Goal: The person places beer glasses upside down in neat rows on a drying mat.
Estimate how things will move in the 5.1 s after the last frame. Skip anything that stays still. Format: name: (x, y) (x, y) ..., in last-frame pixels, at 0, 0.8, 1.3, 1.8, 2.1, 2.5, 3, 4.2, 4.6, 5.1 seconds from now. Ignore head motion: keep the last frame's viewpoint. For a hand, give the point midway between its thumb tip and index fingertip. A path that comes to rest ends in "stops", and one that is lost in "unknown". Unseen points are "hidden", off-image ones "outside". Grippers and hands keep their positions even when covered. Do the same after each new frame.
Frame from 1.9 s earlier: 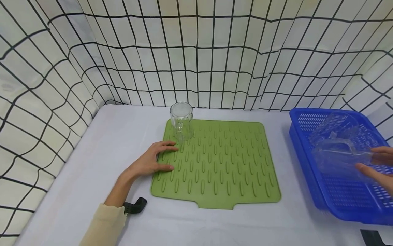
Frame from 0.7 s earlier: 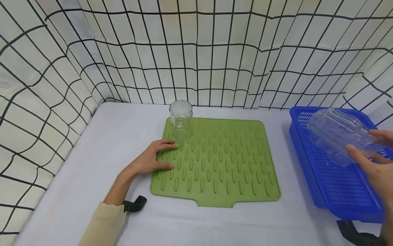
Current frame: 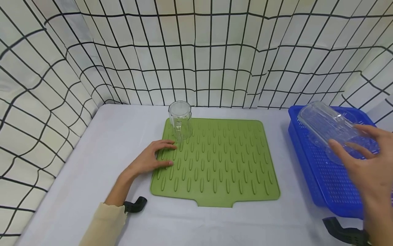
clear glass beer mug: (328, 129) (311, 121) (295, 120) (278, 120) (272, 120) (266, 121) (259, 121) (247, 120) (243, 120) (240, 120)
left hand: (168, 155) (154, 132) (157, 121) (171, 117) (175, 116) (180, 115) (187, 115) (204, 117) (209, 117) (212, 115)
right hand: (336, 132) (314, 129) (298, 129) (281, 130) (275, 130) (268, 131) (262, 130) (251, 131) (247, 131) (244, 131)

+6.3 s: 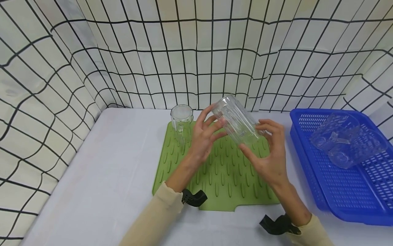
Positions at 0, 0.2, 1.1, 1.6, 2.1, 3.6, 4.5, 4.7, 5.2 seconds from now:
clear glass beer mug: (236, 120) (234, 120) (234, 123) (231, 121) (229, 118) (222, 119) (218, 121) stops
left hand: (213, 112) (211, 111) (217, 113) (216, 112) (214, 112) (206, 111) (204, 113) stops
right hand: (241, 136) (243, 132) (236, 115) (231, 114) (228, 115) (220, 115) (217, 118) stops

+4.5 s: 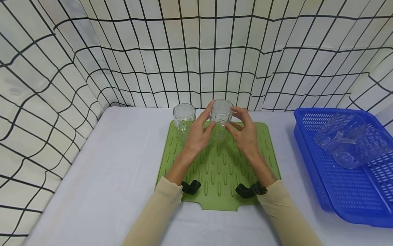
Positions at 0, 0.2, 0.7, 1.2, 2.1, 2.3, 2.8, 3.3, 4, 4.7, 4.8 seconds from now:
left hand: (207, 112) (207, 113) (207, 115) (206, 116) (205, 114) (206, 114) (204, 113) (200, 117) (191, 128) (184, 136) (183, 137)
right hand: (220, 117) (220, 117) (218, 119) (218, 119) (225, 115) (227, 113) (237, 105) (254, 97) (274, 92) (291, 91) (295, 91)

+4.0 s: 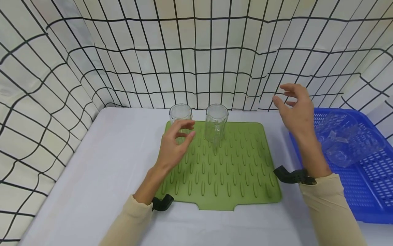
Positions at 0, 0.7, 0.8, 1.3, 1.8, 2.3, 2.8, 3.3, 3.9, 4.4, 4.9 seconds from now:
left hand: (188, 128) (181, 136) (179, 138) (171, 146) (166, 155) (165, 156) (165, 158) (165, 162) (167, 165) stops
right hand: (269, 92) (286, 91) (289, 91) (303, 96) (316, 102) (325, 109) (327, 114) (329, 114) (331, 114) (334, 112) (340, 107)

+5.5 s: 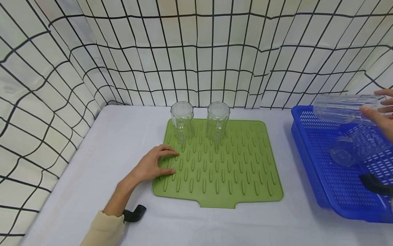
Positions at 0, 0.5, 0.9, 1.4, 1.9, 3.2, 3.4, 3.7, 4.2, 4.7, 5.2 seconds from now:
clear glass beer mug: (345, 109) (343, 103) (339, 96) (332, 95) (336, 89) (309, 83) (303, 84) (294, 85) (278, 89) (265, 95) (260, 99)
left hand: (170, 163) (170, 163) (170, 163) (170, 163) (169, 158) (175, 118) (184, 114) (196, 110) (211, 106) (223, 98) (229, 96)
right hand: (364, 97) (365, 96) (357, 94) (345, 97) (344, 97) (317, 96) (310, 97) (302, 98) (287, 103) (273, 109) (269, 115)

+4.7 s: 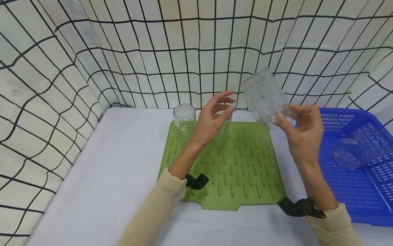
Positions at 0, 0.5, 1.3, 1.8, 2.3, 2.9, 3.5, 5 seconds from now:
clear glass beer mug: (266, 98) (262, 102) (258, 106) (258, 106) (261, 108) (262, 110) (259, 116) (258, 122)
left hand: (225, 101) (231, 98) (232, 99) (235, 100) (242, 101) (246, 104) (245, 110) (244, 117)
right hand: (275, 111) (271, 117) (266, 118) (261, 109) (261, 104) (261, 108) (259, 113) (257, 119)

